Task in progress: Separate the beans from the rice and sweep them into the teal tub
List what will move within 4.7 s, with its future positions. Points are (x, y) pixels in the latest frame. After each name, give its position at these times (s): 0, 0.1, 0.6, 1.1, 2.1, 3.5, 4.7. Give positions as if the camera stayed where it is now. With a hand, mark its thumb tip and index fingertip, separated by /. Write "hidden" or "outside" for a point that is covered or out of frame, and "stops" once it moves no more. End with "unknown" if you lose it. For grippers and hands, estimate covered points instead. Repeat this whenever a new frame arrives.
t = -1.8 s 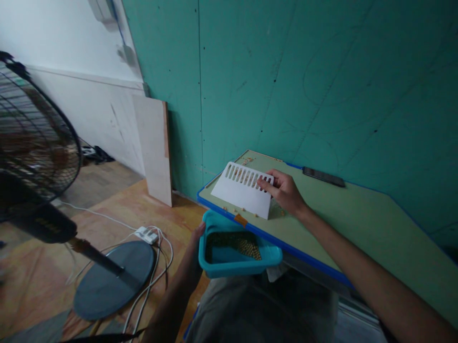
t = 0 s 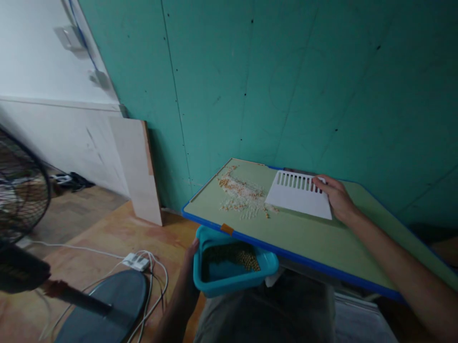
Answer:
white slotted plastic scraper: (299, 194) (298, 193) (296, 198) (291, 198) (292, 200) (275, 196) (286, 189)
teal plastic tub: (232, 264) (231, 263) (231, 264) (231, 264) (232, 264) (244, 268) (242, 268)
left hand: (201, 239)/(214, 233) (201, 238)/(215, 232) (200, 236)/(214, 230) (201, 237)/(214, 235) (201, 240)/(207, 238) (213, 241)/(223, 235) (210, 238)/(219, 233)
right hand: (310, 180)/(310, 181) (311, 180)/(312, 182) (306, 184)/(307, 187) (302, 183)/(302, 186) (302, 183)/(302, 186) (293, 184)/(291, 186) (303, 177)/(302, 183)

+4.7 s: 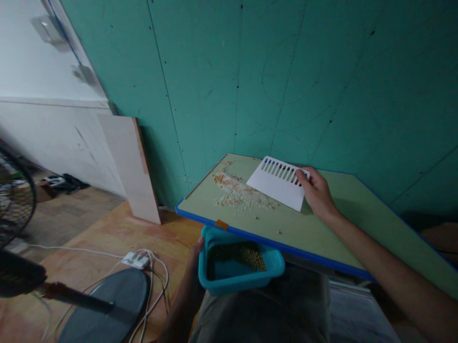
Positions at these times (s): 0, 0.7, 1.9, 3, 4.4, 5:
white slotted plastic scraper: (279, 183) (286, 181) (307, 186) (287, 198) (266, 215) (284, 177)
teal plastic tub: (238, 262) (237, 263) (234, 262) (243, 266) (252, 271) (246, 268)
left hand: (205, 235)/(214, 229) (204, 237)/(218, 233) (201, 236)/(213, 233) (209, 240)/(221, 234) (217, 242)/(229, 232) (211, 240)/(224, 234)
right hand: (296, 171)/(295, 176) (302, 171)/(303, 174) (320, 170)/(323, 177) (295, 181)/(296, 183) (278, 203)/(282, 206) (302, 166)/(303, 173)

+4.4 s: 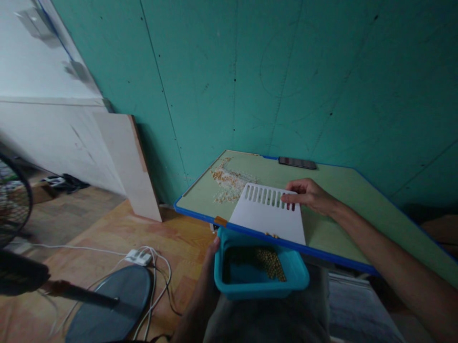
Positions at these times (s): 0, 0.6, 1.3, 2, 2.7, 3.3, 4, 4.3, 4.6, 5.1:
white slotted plastic scraper: (269, 212) (286, 173) (280, 185) (276, 186) (273, 189) (269, 193) (267, 197) (264, 198) stops
teal plastic tub: (256, 266) (250, 263) (250, 261) (249, 260) (248, 259) (242, 257) stops
left hand: (221, 238)/(232, 229) (215, 237)/(227, 230) (216, 236)/(229, 229) (216, 236)/(227, 228) (214, 235)/(224, 227) (208, 234)/(221, 227) stops
right hand: (281, 199)/(286, 202) (305, 161)/(306, 168) (295, 170)/(294, 177) (291, 171)/(291, 179) (289, 173)/(289, 181) (284, 177)/(284, 185) (282, 180)/(282, 186) (279, 181)/(279, 188) stops

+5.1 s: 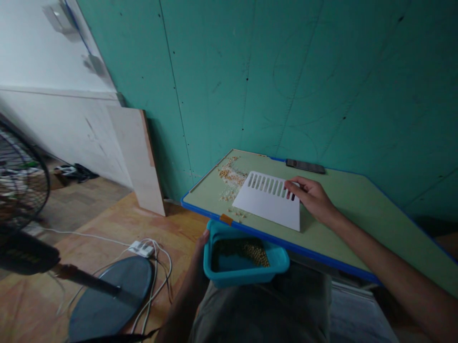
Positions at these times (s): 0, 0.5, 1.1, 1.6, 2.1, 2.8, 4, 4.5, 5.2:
white slotted plastic scraper: (268, 200) (262, 201) (260, 202) (259, 203) (257, 205) (256, 207) (283, 182) (242, 192) (265, 201)
teal plastic tub: (242, 255) (243, 255) (244, 256) (244, 256) (243, 256) (242, 256) (238, 253) (234, 252) (232, 252)
left hand: (211, 230)/(223, 225) (211, 231)/(223, 226) (214, 231)/(224, 224) (213, 231)/(225, 226) (211, 230)/(224, 225) (211, 230)/(222, 225) (207, 229)/(221, 226) (203, 229)/(218, 226) (201, 229)/(214, 221)
right hand: (284, 183)/(284, 190) (280, 185)/(279, 190) (277, 186)/(277, 191) (276, 187)/(275, 192) (274, 188)/(274, 193) (272, 189)/(273, 195) (289, 176)/(290, 176) (250, 195)/(256, 194) (272, 208)/(273, 208)

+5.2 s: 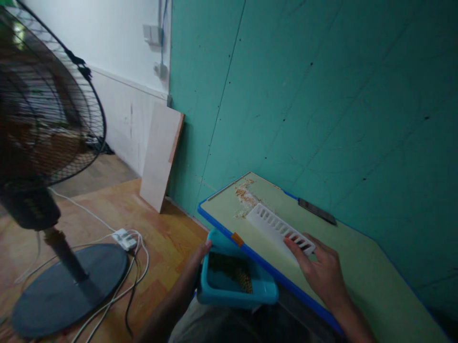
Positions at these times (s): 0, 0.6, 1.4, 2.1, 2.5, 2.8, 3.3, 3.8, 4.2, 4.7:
white slotted plastic scraper: (279, 233) (298, 233) (270, 195) (255, 206) (253, 208) stops
right hand: (286, 243)/(286, 243) (307, 237)/(308, 236) (281, 201)/(285, 198) (264, 210)/(265, 207) (263, 212)/(264, 208) (263, 213)/(264, 207) (263, 214)/(264, 208) (262, 214)/(263, 207) stops

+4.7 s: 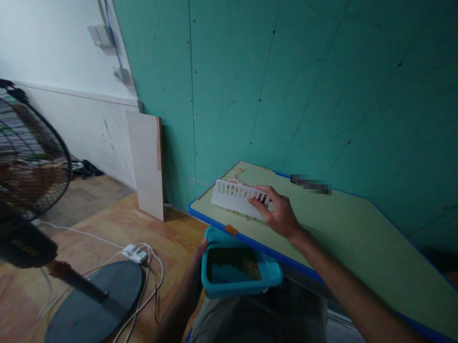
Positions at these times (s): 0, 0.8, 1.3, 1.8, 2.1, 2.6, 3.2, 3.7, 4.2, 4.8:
white slotted plastic scraper: (240, 199) (239, 200) (238, 201) (237, 202) (237, 201) (237, 204) (238, 207) (236, 206) (288, 190) (275, 195)
right hand: (252, 201)/(251, 190) (252, 201)/(252, 191) (251, 202)/(251, 191) (251, 203)/(251, 193) (250, 202)/(250, 193) (249, 204)/(251, 193) (249, 203)/(253, 197) (249, 203)/(254, 196) (302, 185)/(305, 179) (287, 193)/(288, 186)

